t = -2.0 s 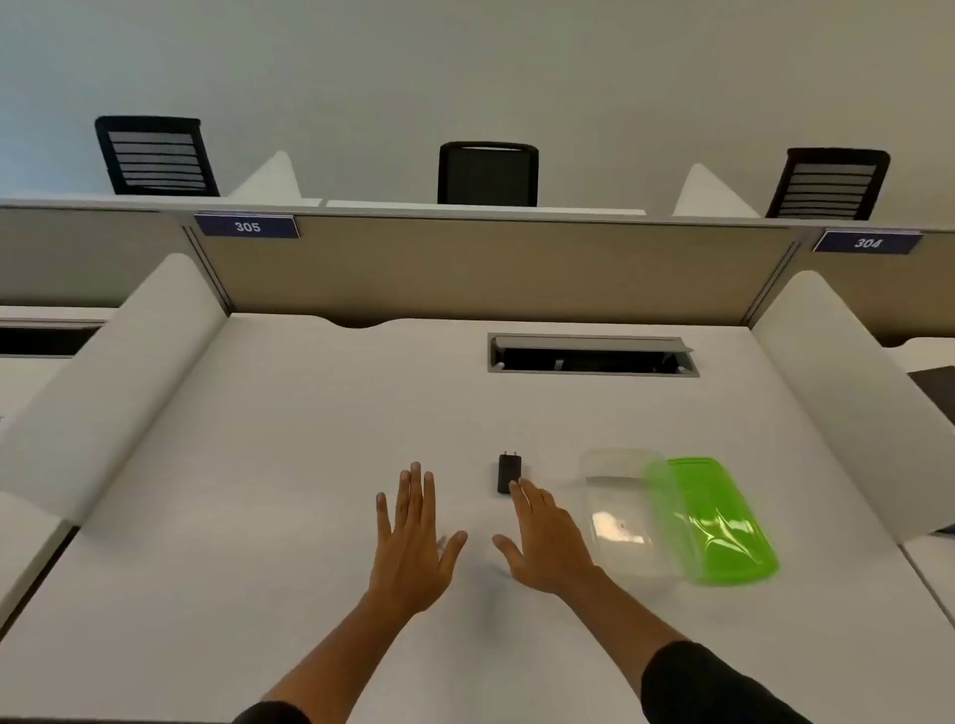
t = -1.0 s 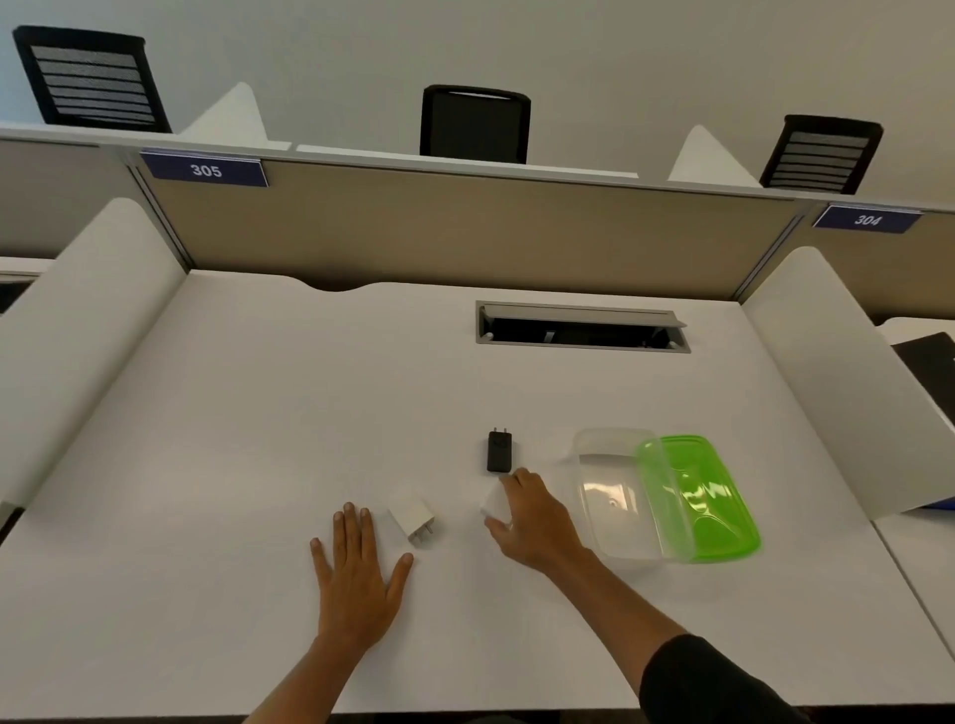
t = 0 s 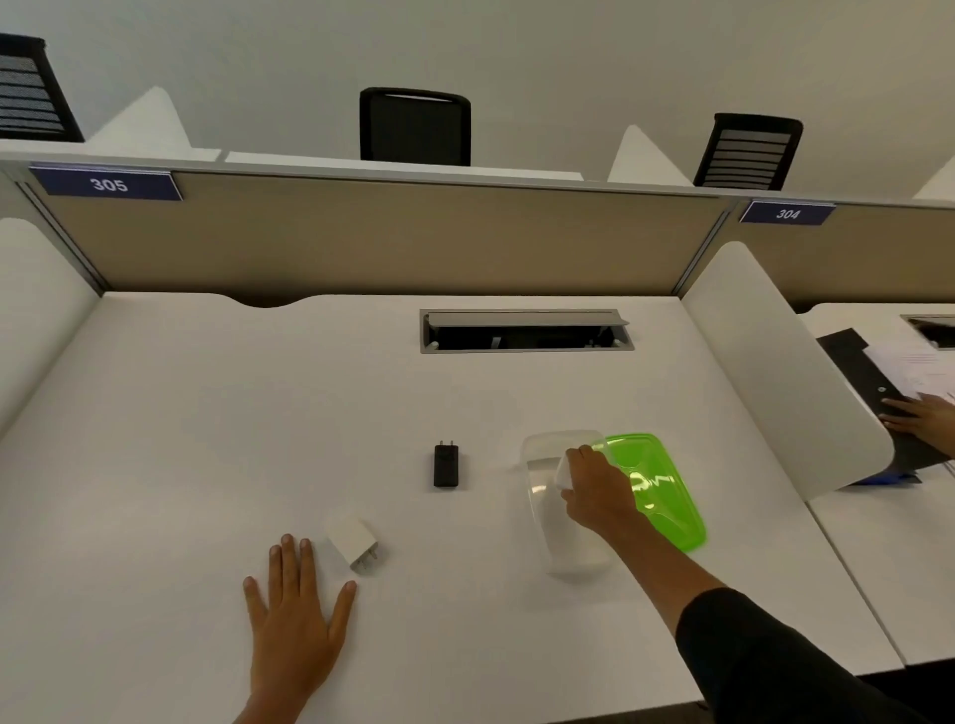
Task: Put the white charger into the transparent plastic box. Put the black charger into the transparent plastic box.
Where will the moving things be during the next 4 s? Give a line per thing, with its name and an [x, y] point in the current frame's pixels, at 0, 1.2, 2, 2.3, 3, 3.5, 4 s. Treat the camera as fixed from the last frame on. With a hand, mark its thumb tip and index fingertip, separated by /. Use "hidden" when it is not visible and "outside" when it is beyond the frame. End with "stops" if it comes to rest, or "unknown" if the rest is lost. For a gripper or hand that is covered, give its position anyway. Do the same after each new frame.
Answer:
black charger: [446, 466] [446, 466] [438, 460] [465, 434] [548, 500] [541, 500] [544, 510]
right hand: [567, 492]/[574, 465] [493, 437]/[498, 431] [433, 470]/[446, 450] [458, 448]/[468, 417] [542, 511]/[555, 480] [536, 510]/[550, 507] [514, 439]/[526, 455]

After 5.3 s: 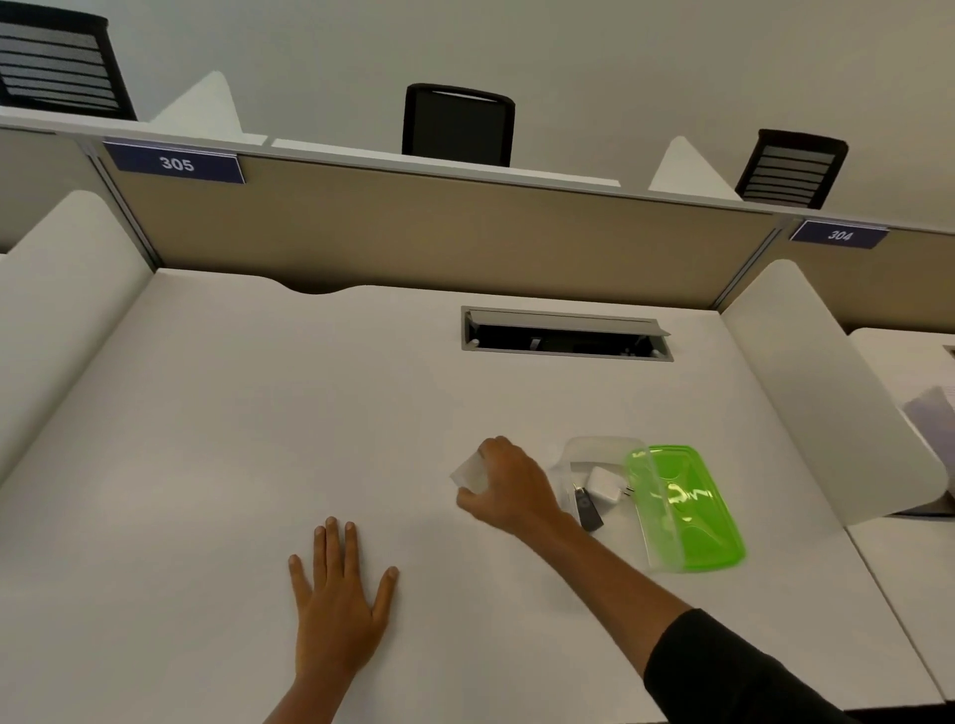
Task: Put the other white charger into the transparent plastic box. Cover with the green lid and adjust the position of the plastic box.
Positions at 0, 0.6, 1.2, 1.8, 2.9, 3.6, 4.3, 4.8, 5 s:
white rectangular charger: [472, 473] [623, 498] [626, 526] [634, 541] [545, 502] stops
transparent plastic box: [619, 505] [619, 505] [619, 505] [619, 505] [618, 501] [516, 495] [500, 502] [506, 508] [506, 508]
left hand: [389, 574]/[346, 530] [389, 575]/[347, 532] [389, 574]/[346, 532] [401, 559]/[360, 531] [571, 482]/[553, 456] [486, 520]/[442, 490] [457, 530]/[422, 519] [435, 529]/[419, 521] [438, 530]/[421, 522]
right hand: [462, 492]/[483, 463] [597, 504]/[631, 497] [616, 538]/[633, 527] [623, 512]/[644, 509] [677, 544]/[666, 529] [589, 479]/[567, 463] [570, 458]/[557, 445] [655, 524]/[662, 512] [659, 524]/[662, 517]

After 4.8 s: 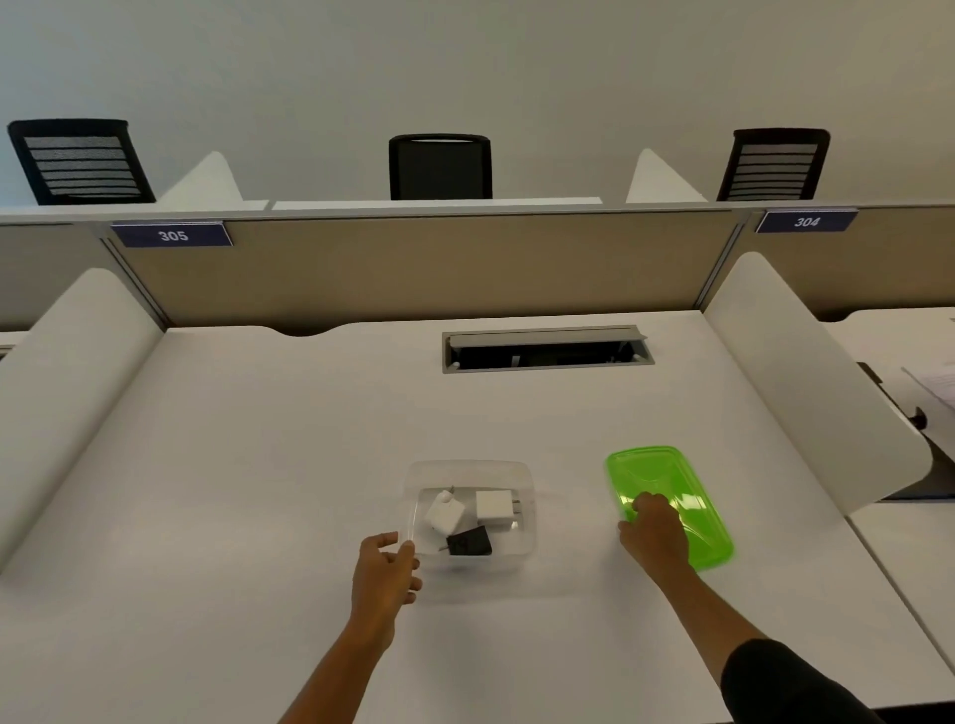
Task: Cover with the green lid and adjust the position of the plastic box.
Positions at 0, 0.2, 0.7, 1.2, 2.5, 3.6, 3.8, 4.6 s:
green plastic lid: [668, 506] [670, 506] [616, 415] [505, 424] [470, 496] [470, 507] stops
left hand: [408, 544]/[395, 538] [410, 545]/[397, 539] [391, 531]/[385, 533] [428, 463]/[404, 437] [415, 515]/[397, 503] [410, 486]/[415, 476] [408, 467]/[416, 466] [408, 467]/[416, 479]
right hand: [631, 525]/[639, 513] [635, 525]/[639, 518] [644, 432]/[640, 417] [554, 393]/[535, 375] [519, 468]/[534, 456] [517, 474]/[528, 461] [525, 462]/[518, 472] [525, 460]/[520, 472]

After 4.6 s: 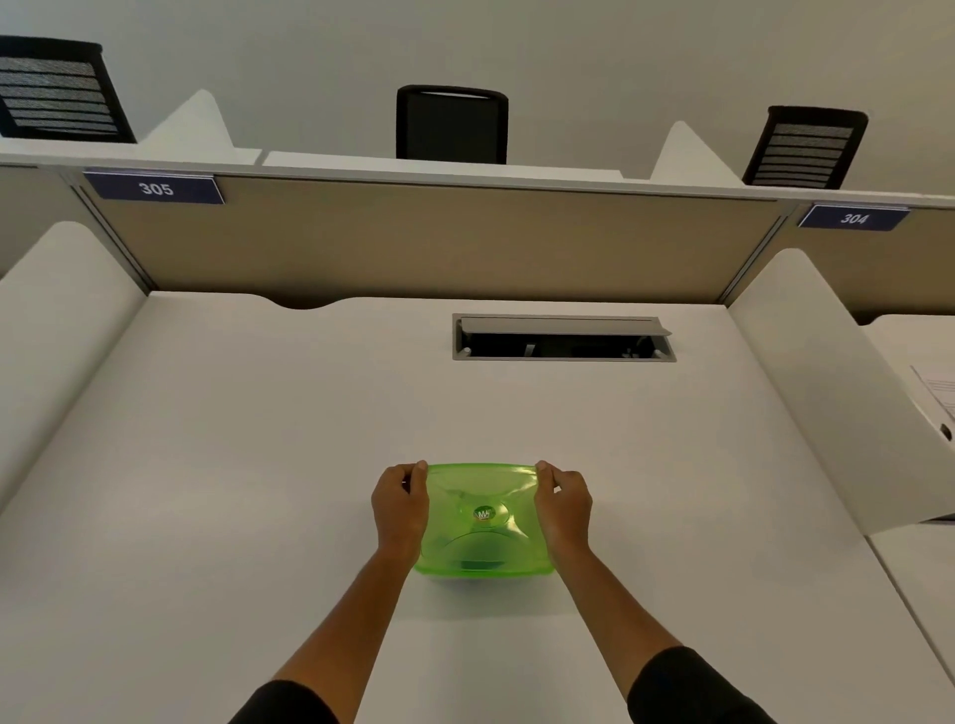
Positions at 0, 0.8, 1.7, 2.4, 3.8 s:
transparent plastic box: [482, 533] [483, 538] [484, 540] [483, 498] [473, 388]
green plastic lid: [483, 517] [483, 520] [484, 520] [483, 482] [474, 373]
left hand: [419, 468]/[426, 480] [408, 502]/[410, 523] [393, 512]/[408, 533] [417, 481]/[415, 490] [435, 385]/[396, 350]
right hand: [545, 466]/[537, 477] [553, 486]/[555, 524] [552, 486]/[553, 532] [551, 462]/[556, 496] [526, 371]/[547, 342]

